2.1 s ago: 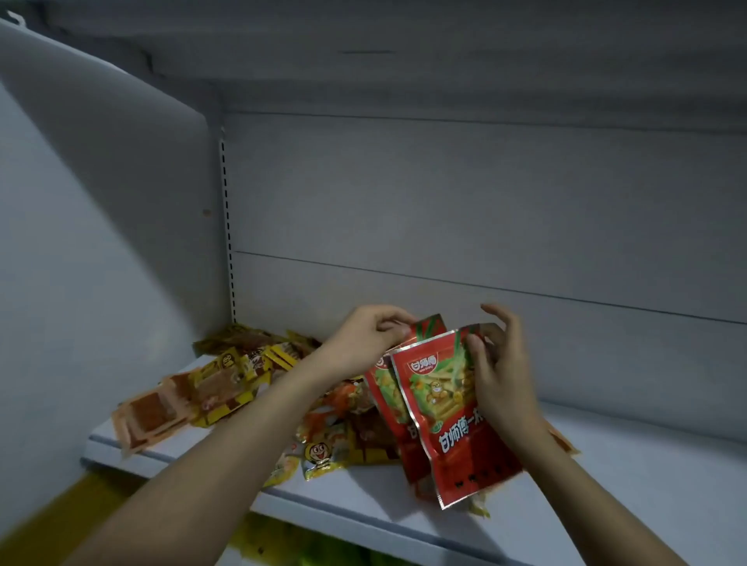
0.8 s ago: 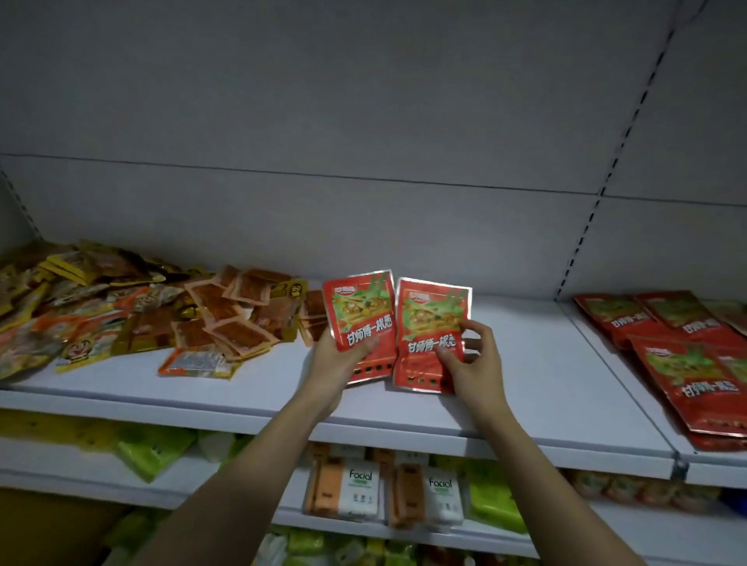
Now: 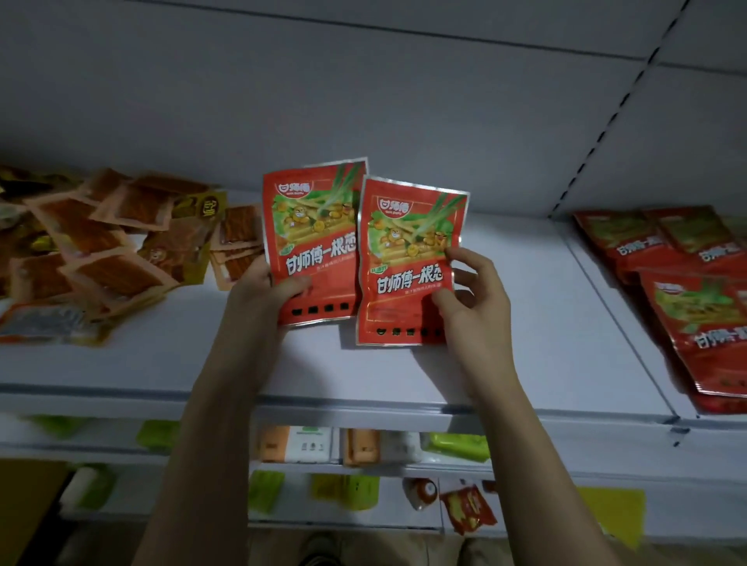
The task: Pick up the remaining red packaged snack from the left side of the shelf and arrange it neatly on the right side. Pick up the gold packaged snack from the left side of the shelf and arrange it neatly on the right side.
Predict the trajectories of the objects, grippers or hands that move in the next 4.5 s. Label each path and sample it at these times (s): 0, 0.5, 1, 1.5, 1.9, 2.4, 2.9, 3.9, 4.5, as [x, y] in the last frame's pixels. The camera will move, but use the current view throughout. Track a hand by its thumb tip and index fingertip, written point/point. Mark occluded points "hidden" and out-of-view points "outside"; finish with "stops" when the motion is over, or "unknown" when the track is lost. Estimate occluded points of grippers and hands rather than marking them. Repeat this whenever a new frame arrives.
red snack packet: [409, 263] [739, 202] [718, 229] stops
red snack packet: [315, 242] [585, 185] [649, 233] [642, 234] stops
left hand: [315, 273]/[313, 252] [592, 216]/[589, 185] [689, 252]/[670, 231] [644, 223]/[594, 200] [420, 292]/[387, 280] [27, 413]/[22, 395] outside outside outside
right hand: [439, 280]/[449, 248] outside outside [695, 191]/[675, 184] [483, 281]/[477, 296] [88, 408]/[84, 439] outside outside outside

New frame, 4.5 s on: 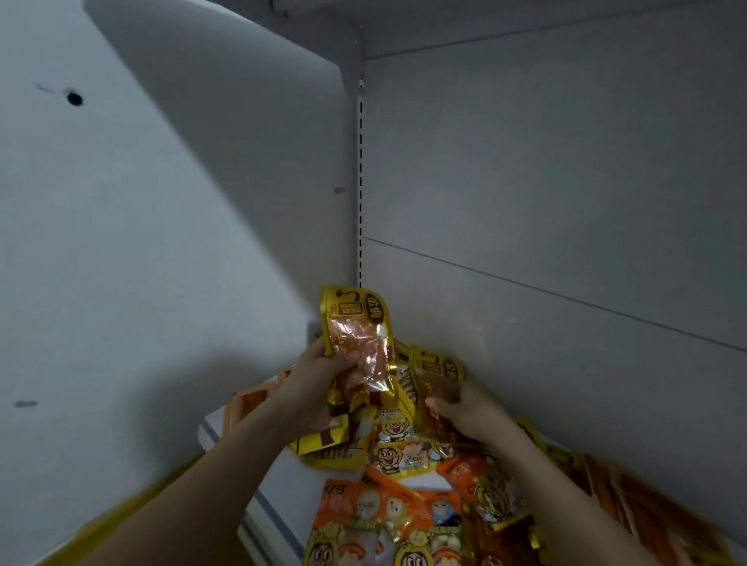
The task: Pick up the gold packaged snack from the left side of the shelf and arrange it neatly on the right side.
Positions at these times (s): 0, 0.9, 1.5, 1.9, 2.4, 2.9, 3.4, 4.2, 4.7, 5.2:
gold snack packet: [358, 342] [209, 381] [211, 378] [204, 367] [371, 366] outside hidden hidden hidden outside
gold snack packet: [438, 389] [258, 378] [256, 382] [237, 385] [364, 394] hidden hidden hidden hidden hidden
gold snack packet: hidden [322, 404] [319, 404] [315, 381] [451, 411] hidden hidden hidden hidden hidden
left hand: [358, 362]/[367, 346] [255, 392]/[255, 366] [248, 391]/[220, 341] [248, 384]/[256, 370] [418, 400]/[436, 383] unknown
right hand: [424, 401]/[442, 399] [351, 364]/[347, 357] [332, 396]/[338, 378] [332, 396]/[327, 367] [486, 429]/[506, 382] unknown

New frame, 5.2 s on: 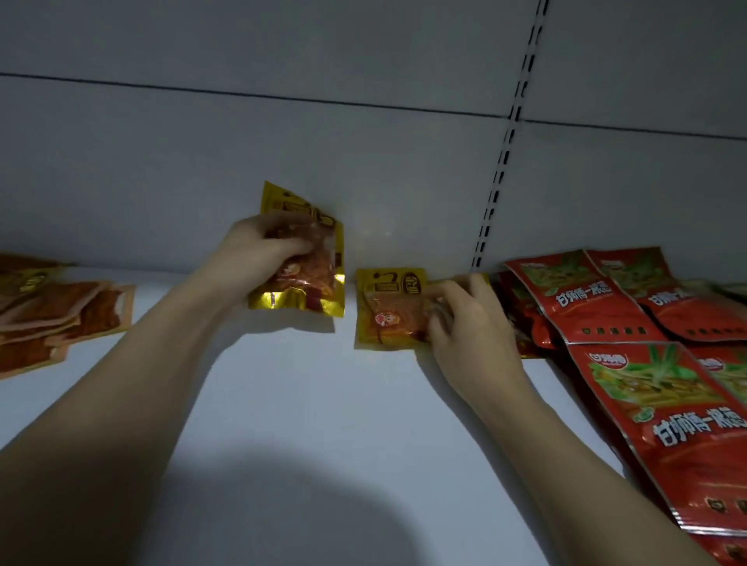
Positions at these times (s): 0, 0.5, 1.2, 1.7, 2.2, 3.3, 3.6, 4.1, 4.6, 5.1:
gold snack packet: [299, 251] [342, 274] [364, 311] [379, 319] [402, 292] [513, 408] [514, 408] [538, 428] [538, 428] hidden
gold snack packet: [484, 309] [484, 309] [460, 321] [465, 314] [492, 328] stops
left hand: [317, 246]/[318, 222] [346, 261]/[365, 242] [372, 296]/[391, 280] [389, 303]/[408, 286] [403, 263]/[395, 221] [353, 382]/[345, 348] [353, 380]/[345, 346] [328, 422]/[315, 399] outside outside
right hand: [437, 308]/[428, 291] [421, 315]/[412, 309] [483, 320]/[451, 287] [470, 331]/[449, 309] [432, 285]/[436, 255] [490, 452]/[487, 391] [491, 449]/[491, 389] [373, 454]/[379, 433] outside outside

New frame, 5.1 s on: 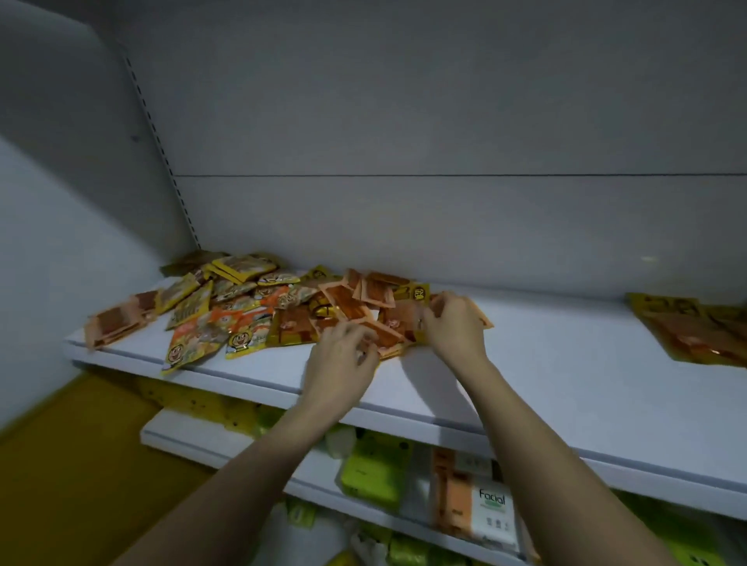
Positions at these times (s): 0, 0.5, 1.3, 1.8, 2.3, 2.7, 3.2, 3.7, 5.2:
gold snack packet: [406, 310] [409, 300] [352, 304] [276, 310] [262, 287] [241, 282] [217, 297] [234, 297] [663, 444]
gold snack packet: hidden hidden hidden [314, 275] [339, 252] [273, 277] [253, 297] [244, 288] [737, 466]
gold snack packet: hidden hidden hidden hidden [334, 289] [334, 289] [333, 289] [274, 294] outside
left hand: [372, 344]/[376, 337] [372, 312]/[362, 301] [344, 290]/[328, 268] [275, 315]/[265, 278] [256, 292]/[260, 271] [275, 286]/[276, 279] [253, 300]/[250, 279] [258, 278]/[278, 286] outside
right hand: [430, 308]/[432, 314] [417, 288]/[412, 280] [371, 293]/[374, 277] [323, 278]/[338, 274] [354, 264]/[359, 251] [305, 274]/[300, 276] [332, 305]/[331, 299] [277, 304]/[273, 297] outside

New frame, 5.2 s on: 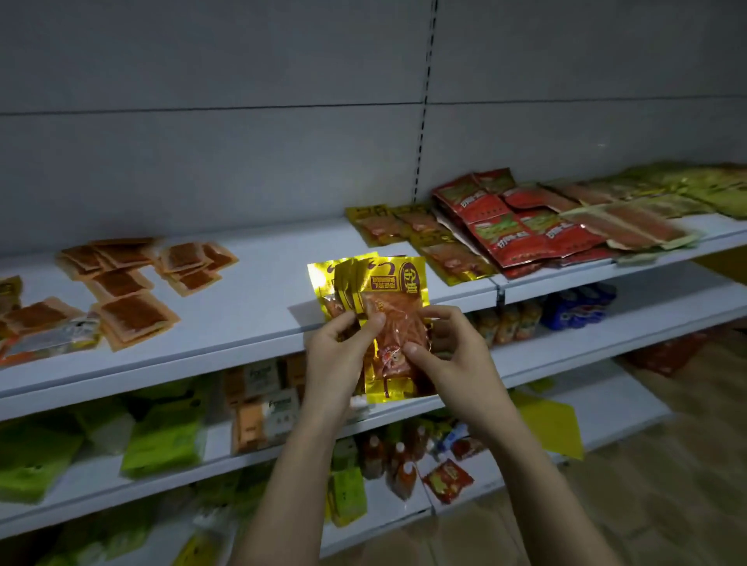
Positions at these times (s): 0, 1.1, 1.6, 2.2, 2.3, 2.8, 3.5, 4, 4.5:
gold snack packet: [328, 298] [368, 172] [365, 195] [368, 191] [370, 191] [381, 215] stops
gold snack packet: [354, 292] [401, 176] [408, 188] [418, 205] [422, 214] stops
gold snack packet: [393, 327] [407, 251] stops
left hand: [380, 312]/[381, 307] [389, 188]/[382, 168] [370, 211]/[372, 181] [371, 209]/[356, 170] [373, 207]/[356, 168] [375, 209]/[373, 196] [382, 222]/[390, 215] [381, 211]/[382, 211] [378, 283]/[373, 279]
right hand: [405, 342]/[415, 312] [405, 187]/[419, 177] [409, 188]/[414, 175] [399, 189]/[404, 180] [383, 181]/[389, 175] [385, 213]/[394, 197] [407, 213]/[406, 209] [417, 212]/[417, 221] [400, 273]/[399, 284]

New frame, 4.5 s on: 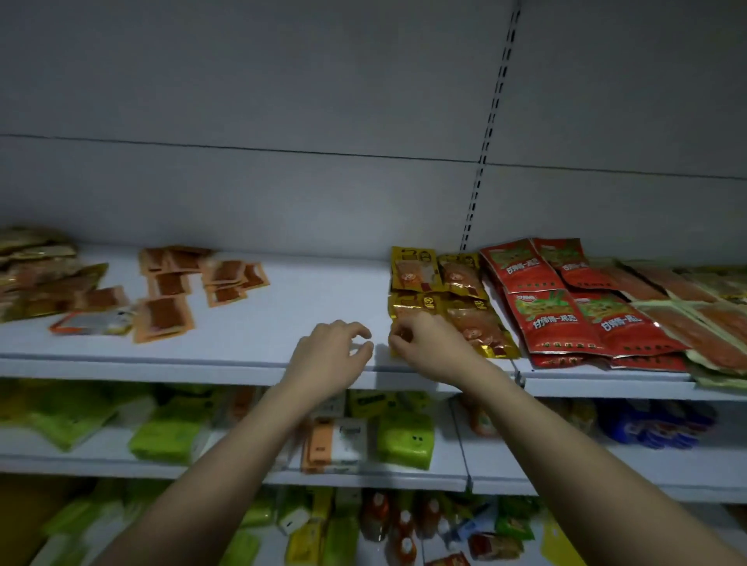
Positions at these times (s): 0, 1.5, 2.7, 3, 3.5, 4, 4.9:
gold snack packet: hidden [20, 293] outside outside outside outside outside
left hand: [368, 340]/[370, 334] outside outside outside outside outside outside
right hand: [393, 335]/[390, 346] [39, 293]/[39, 294] outside outside outside outside outside

